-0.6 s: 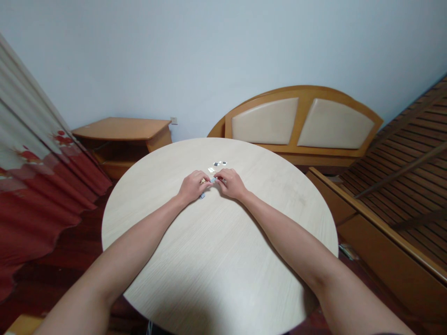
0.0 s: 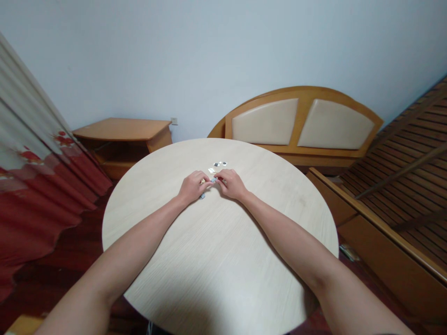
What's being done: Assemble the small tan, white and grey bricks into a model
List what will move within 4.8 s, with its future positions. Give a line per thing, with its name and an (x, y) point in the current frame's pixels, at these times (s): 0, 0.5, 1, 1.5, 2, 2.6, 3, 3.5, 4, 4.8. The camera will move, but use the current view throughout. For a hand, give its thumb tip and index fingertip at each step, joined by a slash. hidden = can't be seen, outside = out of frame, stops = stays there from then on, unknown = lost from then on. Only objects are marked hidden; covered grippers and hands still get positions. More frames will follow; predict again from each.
long light grey plate: (212, 181) (212, 181) (213, 180) (212, 181) (205, 186) (199, 196) (195, 202) stops
left hand: (212, 182)/(208, 184) (211, 181)/(212, 181) (211, 182)/(209, 182) (210, 182)/(208, 181) (203, 189)/(204, 188) (199, 194)/(203, 193) (196, 185)/(202, 186) (208, 183)/(215, 182) (208, 182)/(213, 185) (206, 178)/(211, 182)
right hand: (217, 181)/(213, 180) (217, 181)/(213, 180) (217, 180)/(214, 179) (216, 180)/(214, 180) (216, 178)/(216, 181) (227, 177)/(224, 173) (226, 180)/(222, 180) (232, 178)/(227, 179) (216, 172)/(214, 168) (233, 167)/(229, 162)

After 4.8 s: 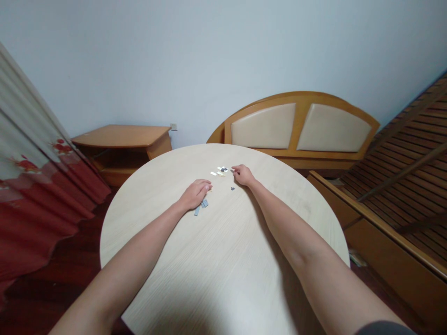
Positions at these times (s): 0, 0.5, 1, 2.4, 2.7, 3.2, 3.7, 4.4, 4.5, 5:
flat white brick: hidden hidden hidden (224, 169) (231, 170) (234, 182) (234, 180) (224, 184) (221, 186) (227, 185)
left hand: (208, 186)/(213, 189) (205, 183)/(209, 187) (205, 183)/(209, 188) (205, 185)/(208, 185) (204, 193)/(207, 183) (206, 191)/(210, 183) (206, 185)/(209, 180) (208, 186)/(211, 183) (213, 190)/(214, 186) (213, 212)/(217, 198)
right hand: (235, 173)/(230, 168) (231, 174)/(227, 171) (230, 176)/(226, 174) (226, 172)/(226, 171) (235, 173)/(233, 173) (236, 184)/(237, 184) (235, 183)/(236, 183) (230, 188)/(228, 188) (227, 191)/(225, 191) (232, 188)/(231, 188)

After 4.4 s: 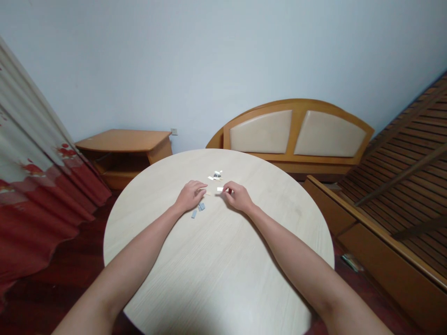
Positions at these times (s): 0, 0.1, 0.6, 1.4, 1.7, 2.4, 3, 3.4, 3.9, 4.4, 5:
left hand: (205, 190)/(208, 188) (210, 195)/(211, 190) (209, 216)/(213, 202) (208, 191)/(204, 203) (209, 194)/(208, 192) (213, 197)/(212, 195) (211, 196)/(212, 194) (210, 197)/(212, 193) (211, 197)/(212, 194) (213, 197)/(214, 194) (212, 198)/(215, 197)
right hand: (226, 193)/(223, 193) (223, 195)/(220, 195) (228, 193)/(226, 193) (228, 188)/(228, 189) (228, 190)/(226, 191) (218, 197)/(214, 194) (217, 196)/(216, 195) (218, 196)/(216, 195) (217, 196)/(216, 195) (218, 194)/(219, 199) (218, 194)/(218, 201)

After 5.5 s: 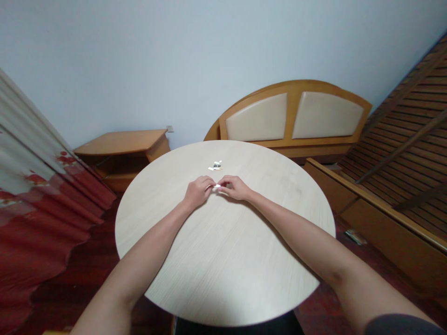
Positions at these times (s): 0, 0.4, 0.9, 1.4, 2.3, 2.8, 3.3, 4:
flat white brick: (217, 186) (228, 190) (232, 190) (232, 190) hidden hidden hidden hidden
long tan plate: hidden hidden (222, 169) (222, 169) (215, 184) stops
left hand: (212, 186)/(217, 185) (199, 177)/(202, 175) (198, 177)/(202, 176) (198, 177)/(201, 177) (213, 186)/(213, 186) stops
right hand: (217, 189)/(217, 188) (229, 192)/(229, 191) (227, 172)/(225, 173) (226, 170)/(226, 171) (219, 184)/(217, 183) stops

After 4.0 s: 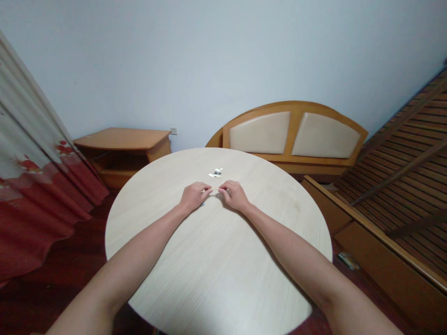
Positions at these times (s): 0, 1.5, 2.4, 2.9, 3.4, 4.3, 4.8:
long tan plate: (215, 189) (215, 189) (213, 186) (200, 189) stops
left hand: (211, 191)/(211, 190) (211, 192)/(211, 191) (206, 187)/(207, 188) (197, 189)/(198, 190) (196, 188)/(196, 185) stops
right hand: (219, 190)/(219, 193) (218, 189)/(219, 192) (220, 188)/(219, 187) (222, 188)/(220, 190) (223, 188)/(221, 189) (209, 190)/(205, 180) (223, 179)/(217, 175)

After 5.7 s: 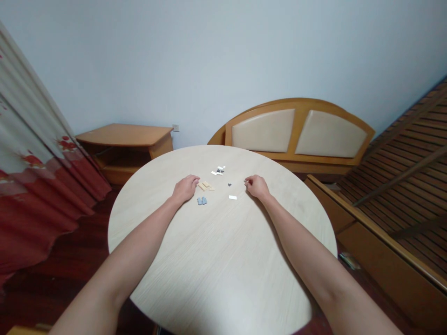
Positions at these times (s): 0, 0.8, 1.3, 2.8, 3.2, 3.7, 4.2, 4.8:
small tan brick: (245, 181) (216, 188) stops
left hand: (197, 180)/(200, 180) (215, 191)/(215, 191) stops
right hand: (247, 184)/(244, 182) (220, 190)/(216, 191) stops

